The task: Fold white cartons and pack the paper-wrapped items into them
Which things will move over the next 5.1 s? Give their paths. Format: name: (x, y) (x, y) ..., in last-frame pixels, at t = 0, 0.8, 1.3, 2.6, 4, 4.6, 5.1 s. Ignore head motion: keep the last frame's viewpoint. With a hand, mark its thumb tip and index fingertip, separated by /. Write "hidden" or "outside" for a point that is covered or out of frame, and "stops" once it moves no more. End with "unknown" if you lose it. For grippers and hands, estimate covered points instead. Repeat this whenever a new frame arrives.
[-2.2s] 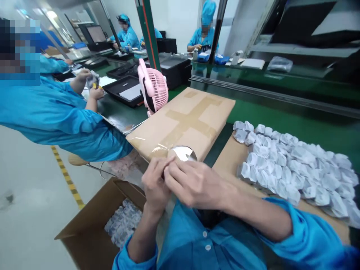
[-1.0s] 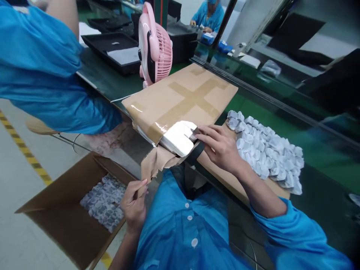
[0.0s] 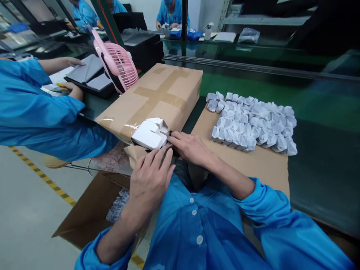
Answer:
taped brown paper package: (155, 101) (162, 101) (161, 97) (159, 94) (153, 102) (152, 103) (157, 104)
torn brown paper scrap: hidden hidden hidden (190, 130) (180, 148) (182, 193) (202, 169)
left hand: (171, 167)/(174, 150) (165, 136)/(168, 112) (150, 117)/(146, 102) (174, 121)/(179, 108) (181, 156)/(182, 159) (191, 212)/(194, 218) (142, 144)/(127, 131)
right hand: (175, 145)/(172, 144) (159, 196)/(158, 191) (163, 123)/(167, 120) (200, 134)/(201, 133) (182, 141)/(185, 137) (193, 211)/(183, 207) (199, 174)/(197, 157)

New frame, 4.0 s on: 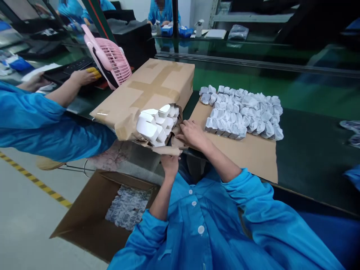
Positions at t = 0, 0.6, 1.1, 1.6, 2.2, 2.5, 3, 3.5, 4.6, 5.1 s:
torn brown paper scrap: (177, 140) (180, 181) (197, 155) (160, 157) (164, 168) (164, 165) (156, 173) (184, 181) (162, 164) hidden
left hand: (177, 147)/(179, 151) (189, 197)/(192, 203) (139, 133)/(123, 122) (137, 159)/(133, 154) (139, 132)/(138, 131) (133, 152)/(142, 145) (147, 161)/(150, 162) (156, 170)/(158, 160) unknown
right hand: (178, 134)/(181, 130) (190, 194)/(181, 193) (194, 159)/(193, 144) (168, 159)/(164, 146) (163, 159)/(163, 163) (160, 168)/(166, 173) (157, 176)/(154, 177) (175, 169)/(177, 171) (159, 163)/(162, 161) unknown

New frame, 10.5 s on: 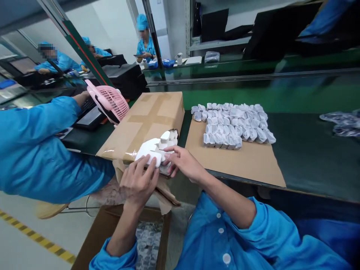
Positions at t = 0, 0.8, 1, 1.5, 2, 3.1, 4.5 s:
stack of flat white cartons: (150, 152) (151, 153) (149, 151) (151, 159) (154, 157) (152, 159) (144, 155)
left hand: (156, 166)/(156, 159) (150, 189)/(151, 177) (160, 188)/(161, 180) (164, 189)/(158, 176) (154, 174)/(144, 168) (152, 178)/(147, 170) (131, 164)/(128, 152)
right hand: (164, 155)/(162, 153) (163, 168)/(158, 155) (160, 164)/(150, 159) (172, 171)/(164, 163) (204, 172)/(203, 159) (165, 162)/(169, 152) (158, 164)/(143, 157)

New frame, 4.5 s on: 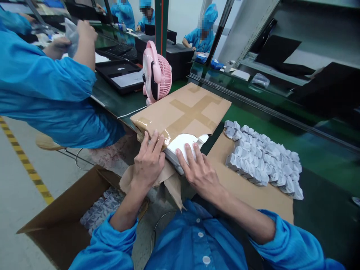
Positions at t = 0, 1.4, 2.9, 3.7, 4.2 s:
stack of flat white cartons: (183, 149) (187, 151) (181, 152) (185, 156) (189, 159)
left hand: (159, 148)/(162, 135) (182, 171)/(199, 162) (185, 186)/(168, 167) (191, 184)/(173, 164) (192, 187)/(178, 167)
right hand: (188, 164)/(177, 149) (198, 172)/(196, 161) (192, 165)/(194, 159) (196, 158)/(196, 153) (202, 166)/(203, 160)

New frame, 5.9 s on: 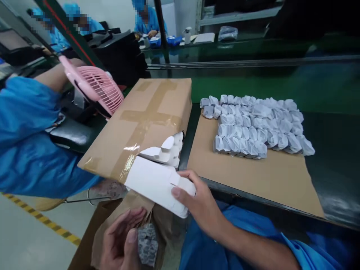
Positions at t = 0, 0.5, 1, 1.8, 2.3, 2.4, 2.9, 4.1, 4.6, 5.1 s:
taped brown paper package: (143, 124) (143, 124) (143, 124) (143, 124) (143, 123) (140, 125) (137, 128) (142, 124) (145, 124) (147, 120)
stack of flat white cartons: (157, 184) (168, 179) (169, 177) (160, 177) (150, 176) (150, 175) (150, 182) (156, 178) (161, 173) (162, 179)
left hand: (137, 222)/(132, 212) (146, 208)/(143, 207) (137, 200)/(145, 188) (152, 199)/(142, 189) (152, 187)/(128, 181) (151, 192)/(129, 188) (169, 205)/(164, 188) (125, 182)/(125, 169) (123, 179)/(127, 180) (126, 180)/(125, 174)
right hand: (173, 187)/(175, 178) (186, 197)/(176, 171) (187, 184)/(176, 171) (171, 179)/(172, 158) (158, 187)/(142, 163) (161, 184)/(141, 160) (155, 199)/(134, 185) (160, 190)/(140, 176) (159, 190)/(137, 178) (143, 169)/(138, 156)

